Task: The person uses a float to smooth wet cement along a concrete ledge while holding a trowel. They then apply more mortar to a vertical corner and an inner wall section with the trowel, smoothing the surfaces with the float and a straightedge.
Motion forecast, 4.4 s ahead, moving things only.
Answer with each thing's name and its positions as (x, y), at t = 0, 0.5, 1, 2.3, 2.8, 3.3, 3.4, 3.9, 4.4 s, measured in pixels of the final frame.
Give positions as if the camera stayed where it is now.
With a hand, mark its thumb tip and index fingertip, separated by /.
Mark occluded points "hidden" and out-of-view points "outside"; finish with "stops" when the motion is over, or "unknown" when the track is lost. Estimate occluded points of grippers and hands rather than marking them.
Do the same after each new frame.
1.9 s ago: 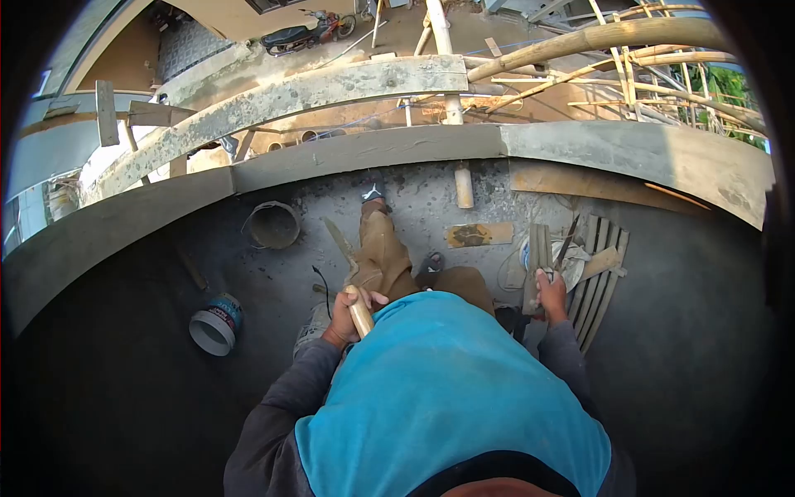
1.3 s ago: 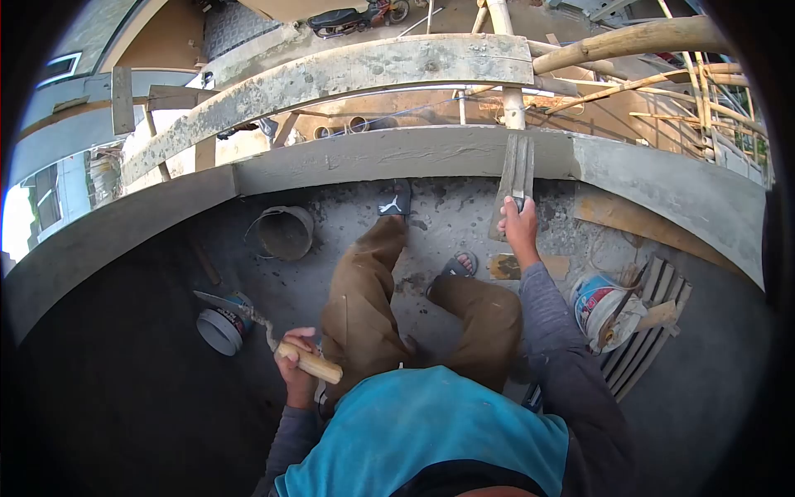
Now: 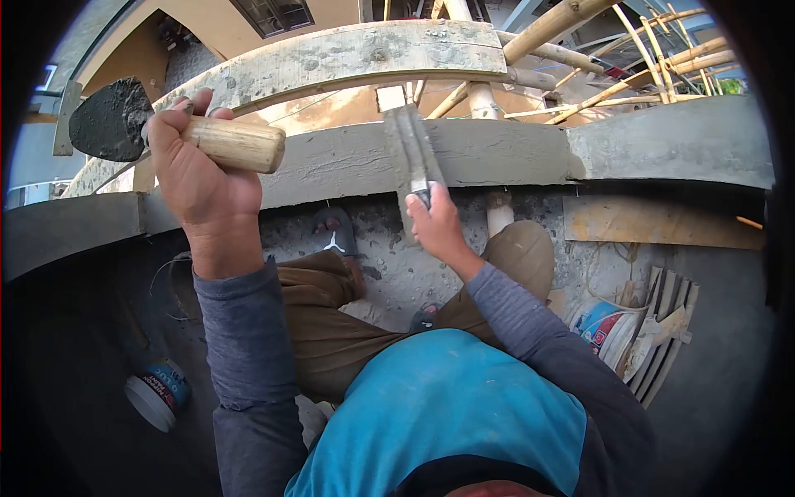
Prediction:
wooden-handled mortar trowel: (161, 133) (161, 146) (182, 123) (185, 120) (185, 117) (176, 126) (188, 119) (186, 117) (181, 112)
ribbed rectangular hand float: (416, 174) (497, 184) (433, 192) (492, 171) (462, 184) (514, 179) (486, 188) (533, 156) (477, 157)
left hand: (176, 108)/(183, 98) (174, 124)/(181, 114) (200, 103)/(211, 91) (202, 104)/(213, 96) (198, 101)/(212, 86) (191, 112)/(203, 100) (200, 104)/(212, 91) (195, 103)/(207, 89) (198, 94)/(212, 79)
right hand: (411, 196)/(421, 190) (497, 191)/(496, 198) (431, 207)/(438, 209) (498, 173)/(494, 183) (458, 193)/(464, 196) (519, 175)/(512, 183) (487, 191)/(483, 197) (538, 151)/(533, 163) (480, 158)/(486, 165)

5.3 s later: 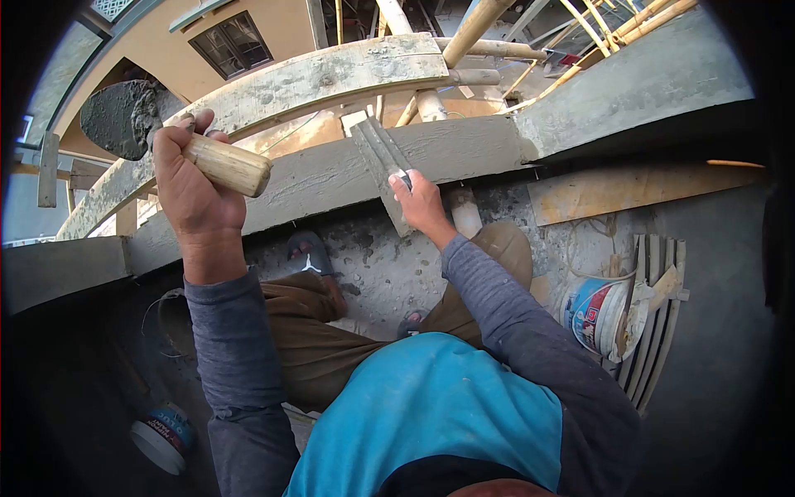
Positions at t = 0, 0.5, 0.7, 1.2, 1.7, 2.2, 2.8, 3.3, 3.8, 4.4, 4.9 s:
wooden-handled mortar trowel: (166, 139) (164, 142) (157, 152) (143, 156) (104, 196) (84, 244) (78, 279) (78, 246) (78, 244) (75, 269) (151, 148)
ribbed rectangular hand float: (390, 174) (395, 186) (472, 162) (462, 122) (344, 136) (272, 158) (215, 170) (319, 124) (244, 164) (217, 144) (203, 226)
left hand: (179, 121)/(186, 113) (173, 123)/(184, 115) (166, 138)/(175, 128) (158, 135)/(164, 127) (102, 176)/(107, 164) (77, 227)/(81, 214) (74, 255)/(77, 245) (83, 216)/(86, 207) (81, 216)/(84, 209) (71, 242)/(73, 234) (177, 165)/(181, 154)
right hand: (396, 174)/(406, 181) (397, 189)/(408, 194) (471, 155)/(474, 167) (450, 87)/(458, 98) (327, 106)/(334, 119) (253, 131)/(261, 144) (216, 167)/(231, 163) (325, 135)/(336, 124) (227, 136)/(231, 146) (220, 157)/(229, 140) (195, 232)/(207, 230)

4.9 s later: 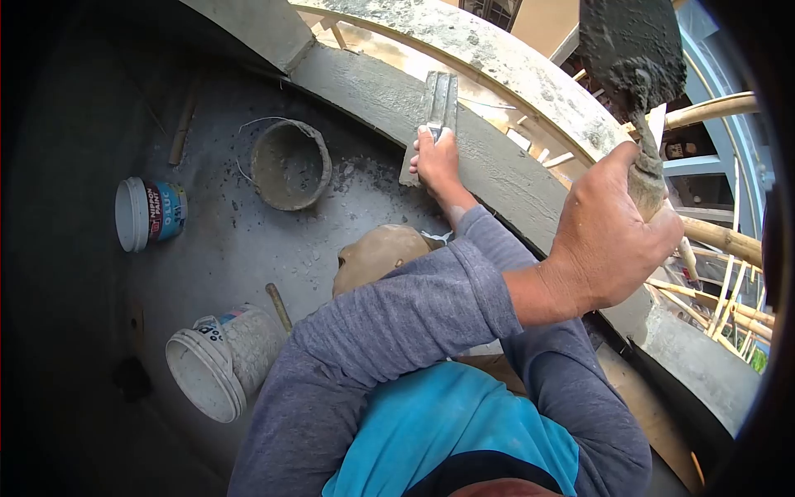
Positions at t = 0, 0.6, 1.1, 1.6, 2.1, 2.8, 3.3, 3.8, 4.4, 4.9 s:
wooden-handled mortar trowel: (642, 130) (564, 65) (596, 83) (613, 103) (622, 118) (606, 108) (592, 97) (537, 72) (415, 105) (457, 117)
ribbed rectangular hand float: (431, 128) (497, 207) (620, 293) (610, 306) (554, 285) (552, 326) (539, 310) (493, 262) (540, 269) (534, 257)
left hand: (668, 211)/(656, 188) (609, 104)/(602, 89) (630, 105)/(623, 91) (638, 118)/(628, 102) (645, 135)/(634, 115) (630, 118)/(620, 102) (625, 119)/(615, 96) (576, 91)/(569, 70) (476, 44)/(488, 56) (439, 13)/(448, 18)
right hand: (422, 125)/(427, 134) (489, 154)/(516, 158) (622, 303)/(617, 305) (602, 318)/(595, 316) (543, 300)/(538, 301) (535, 323)/(528, 331) (523, 313)/(519, 322) (481, 289)/(491, 289) (549, 286)/(565, 287) (546, 273)/(562, 273)

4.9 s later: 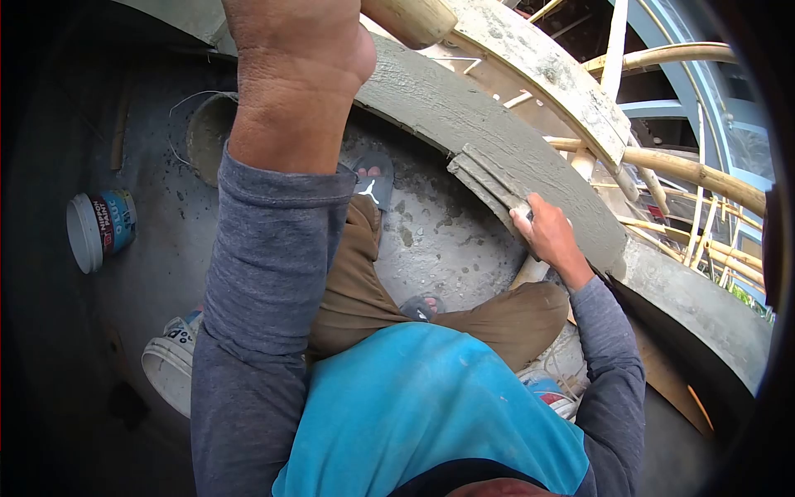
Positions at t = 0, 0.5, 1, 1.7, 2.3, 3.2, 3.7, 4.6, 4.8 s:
wooden-handled mortar trowel: (385, 10) (654, 100) (641, 21) outside outside (622, 75) (620, 64) (614, 49) (593, 27)
ribbed rectangular hand float: (499, 195) (450, 153) (363, 106) (253, 66) (235, 101) (600, 249) (637, 270) (641, 271) (629, 293)
left hand: outside (652, 177)/(637, 140) (657, 105)/(630, 66) outside outside (625, 104)/(624, 89) (627, 93)/(626, 83) (633, 76)/(625, 59) (611, 56)/(603, 42)
right hand: (514, 210)/(532, 210) (469, 165)/(489, 162) (372, 106)/(400, 102) (247, 58)/(268, 53) (241, 130)/(257, 113) (604, 249)/(594, 251) (628, 259)/(629, 267) (627, 272)/(634, 277) (613, 303)/(619, 307)

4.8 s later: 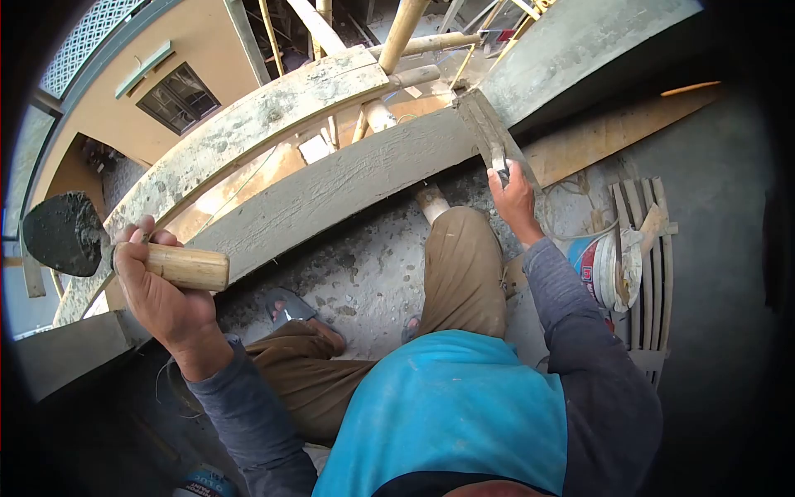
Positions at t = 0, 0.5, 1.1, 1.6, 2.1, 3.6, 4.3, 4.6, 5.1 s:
wooden-handled mortar trowel: (118, 253) (133, 223) (149, 212) (214, 130) (208, 138) (186, 151) (137, 205) (128, 226) (113, 300)
ribbed rectangular hand float: (494, 143) (509, 194) (511, 192) (493, 196) (481, 202) (407, 249) (437, 193) (401, 180) (391, 199)
left hand: (134, 235)/(136, 218) (152, 203)/(151, 192) (175, 199)/(172, 186) (245, 123)/(246, 113) (237, 131)/(240, 118) (218, 134)/(217, 124) (157, 188)/(158, 177) (147, 209)/(149, 197) (128, 285)/(128, 278)
right hand: (492, 169)/(505, 161) (507, 202)/(514, 204) (514, 199)/(521, 202) (489, 211)/(498, 215) (480, 217)/(487, 220) (426, 258)/(435, 255) (443, 190)/(440, 202) (404, 182)/(413, 189) (394, 204)/(403, 209)

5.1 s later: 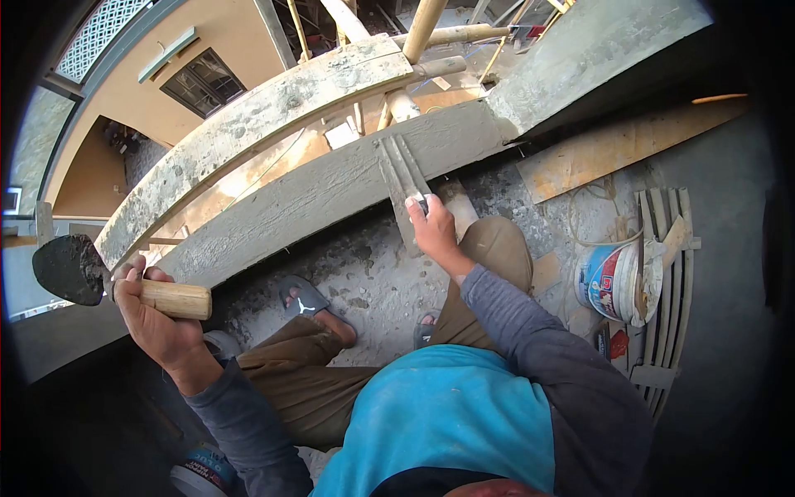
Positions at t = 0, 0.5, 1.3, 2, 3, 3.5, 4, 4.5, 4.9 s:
wooden-handled mortar trowel: (116, 287) (111, 302) (113, 260) (113, 244) (117, 243) (114, 246) (118, 241) (119, 239) (120, 233)
ribbed rectangular hand float: (409, 193) (420, 175) (431, 128) (412, 139) (437, 128) (435, 140) (438, 133) (434, 132) (441, 130)
left hand: (130, 273)/(131, 266) (125, 286)/(126, 272) (129, 244)/(132, 230) (131, 230)/(133, 217) (134, 230)/(137, 216) (133, 229)/(134, 217) (136, 228)/(138, 212) (139, 222)/(142, 211) (142, 219)/(145, 208)
right hand: (411, 198)/(421, 204) (422, 176)/(420, 186) (428, 107)/(419, 114) (406, 121)/(397, 127) (433, 112)/(425, 117) (434, 125)/(426, 131) (435, 118)/(427, 123) (429, 112)/(423, 121) (436, 111)/(429, 118)

